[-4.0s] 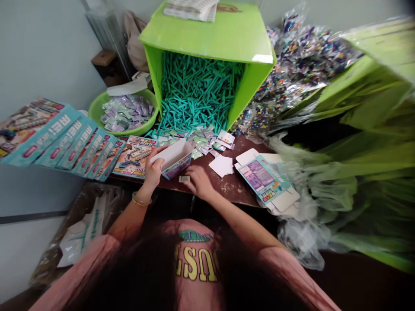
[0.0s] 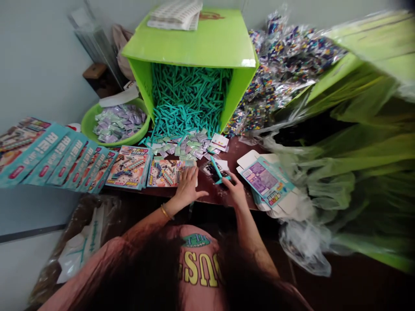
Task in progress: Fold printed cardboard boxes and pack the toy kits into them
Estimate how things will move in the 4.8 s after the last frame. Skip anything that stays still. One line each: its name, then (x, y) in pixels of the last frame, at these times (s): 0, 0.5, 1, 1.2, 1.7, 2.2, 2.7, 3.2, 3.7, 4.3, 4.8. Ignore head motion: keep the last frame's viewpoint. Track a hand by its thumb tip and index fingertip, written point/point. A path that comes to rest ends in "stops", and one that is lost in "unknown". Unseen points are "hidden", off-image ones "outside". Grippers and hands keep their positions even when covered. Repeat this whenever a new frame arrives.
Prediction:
printed teal toy box: (170, 174) (178, 162) (189, 171) (191, 165) (176, 166) (173, 170) (174, 172) (175, 175) (179, 177) (181, 178) (178, 184)
bead bag with black pegboard and teal tool: (217, 173) (193, 168) (204, 172) (197, 167) hidden hidden hidden hidden hidden hidden hidden
left hand: (207, 187)/(200, 170) (173, 170)/(175, 156) (197, 182)/(200, 169) (187, 175)/(190, 162) (167, 165)/(171, 162) (170, 164)/(159, 149) (163, 163)/(167, 154) (166, 165)/(172, 158) (170, 163)/(172, 159) (164, 167)/(170, 157) (175, 186)/(171, 174)
right hand: (222, 178)/(221, 171) (207, 172)/(201, 162) (204, 168)/(200, 167) (201, 157)/(201, 153) (184, 171)/(182, 168) (184, 158)/(182, 151) (185, 162)/(173, 158) (180, 166)/(174, 159) (183, 162)/(167, 158) (180, 167)/(174, 165) (186, 181)/(177, 171)

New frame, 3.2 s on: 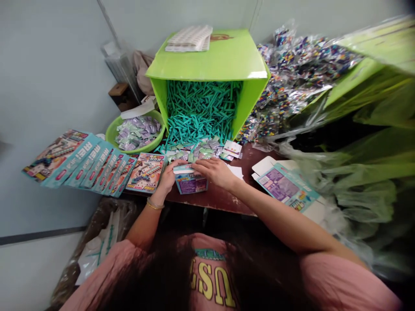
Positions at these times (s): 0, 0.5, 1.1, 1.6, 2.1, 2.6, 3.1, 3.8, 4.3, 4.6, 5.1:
printed teal toy box: (191, 181) (195, 182) (197, 183) (194, 189) (163, 183) (132, 177) stops
printed teal toy box: (285, 187) (285, 187) (285, 187) (285, 187) (285, 187) (200, 175) (197, 192) (197, 214) (194, 214) stops
left hand: (182, 170)/(187, 164) (186, 168)/(187, 165) (181, 172)/(186, 162) (191, 191)/(186, 179) unknown
right hand: (196, 171)/(190, 165) (199, 168)/(184, 163) (196, 172)/(190, 171) (202, 186)/(194, 176) (221, 176)/(219, 168) (220, 195)/(215, 184) (217, 182)/(213, 172) (202, 186)/(197, 184) (195, 191)/(190, 189) (197, 186)/(193, 184) (201, 197)/(195, 188)

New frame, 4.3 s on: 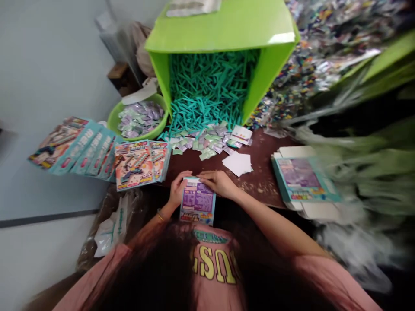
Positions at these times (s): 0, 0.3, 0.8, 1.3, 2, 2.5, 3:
printed teal toy box: (198, 201) (199, 199) (199, 202) (204, 171) (198, 164) (192, 159) (188, 168)
left hand: (186, 177)/(190, 173) (192, 182)/(183, 166) (185, 179)/(186, 178) (170, 165)/(173, 154) (214, 178)/(219, 170) (184, 158)/(185, 158) (168, 161)/(170, 167)
right hand: (200, 179)/(194, 177) (202, 174)/(197, 173) (206, 185)/(199, 177) (204, 190)/(208, 169) (248, 194)/(241, 192) (214, 161)/(212, 157) (230, 157)/(229, 149)

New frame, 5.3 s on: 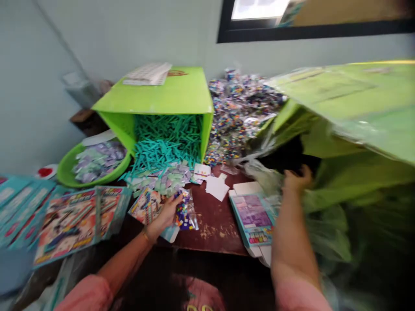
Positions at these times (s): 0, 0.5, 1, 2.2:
bead bag with black pegboard and teal tool: (185, 210) (162, 211) (156, 216) (153, 243)
left hand: (185, 193)/(184, 194) (162, 200)/(164, 196) (154, 208)/(154, 202) (138, 236)/(147, 223)
right hand: (300, 160)/(314, 160) (172, 173)/(168, 168) (181, 155)/(182, 154) (155, 258)/(173, 231)

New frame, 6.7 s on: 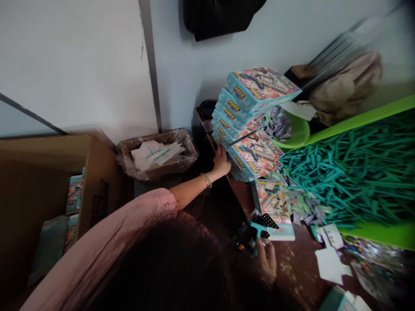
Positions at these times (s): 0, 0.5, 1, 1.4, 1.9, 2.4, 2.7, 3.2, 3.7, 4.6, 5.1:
printed teal toy box: (273, 208) (273, 208) (273, 208) (273, 208) (273, 208) (273, 208) (273, 208) (273, 208) (273, 208) (273, 208) (280, 199)
bead bag with black pegboard and teal tool: hidden hidden hidden (264, 241) (294, 262) (290, 260) (288, 261) (287, 261) (284, 261) (305, 272) (338, 263)
small stack of packed toy boxes: (261, 91) (261, 91) (261, 91) (261, 91) (261, 91) (274, 81) (271, 80) (270, 80) (262, 82) (282, 144) (281, 143)
left hand: (228, 161)/(223, 143) (221, 155)/(220, 133) (225, 139)/(234, 120) (229, 185)/(235, 172) (269, 192)/(285, 190) (264, 100)/(269, 85) (251, 110)/(267, 83) (257, 102)/(262, 81) (246, 99)/(259, 81) (265, 185)/(281, 178) (281, 227)/(293, 225)

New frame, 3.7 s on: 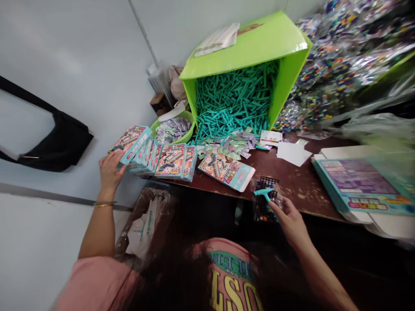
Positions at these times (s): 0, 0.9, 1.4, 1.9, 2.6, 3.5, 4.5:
bead bag with black pegboard and teal tool: (265, 200) (274, 193) (272, 165) (249, 186) (239, 172) (233, 173) hidden
small stack of packed toy boxes: (132, 144) (170, 153) stops
left hand: (127, 162)/(123, 152) (189, 179)/(188, 168) (237, 182)/(240, 172) (220, 175)/(226, 163) (220, 171)/(223, 165) (210, 168)/(218, 160) (217, 165)/(219, 159)
right hand: (269, 201)/(272, 195) (280, 196)/(280, 191) (277, 168)/(277, 163) (255, 186)/(249, 171) (238, 167)/(238, 158) (252, 166)/(248, 162) (233, 162)/(229, 163)

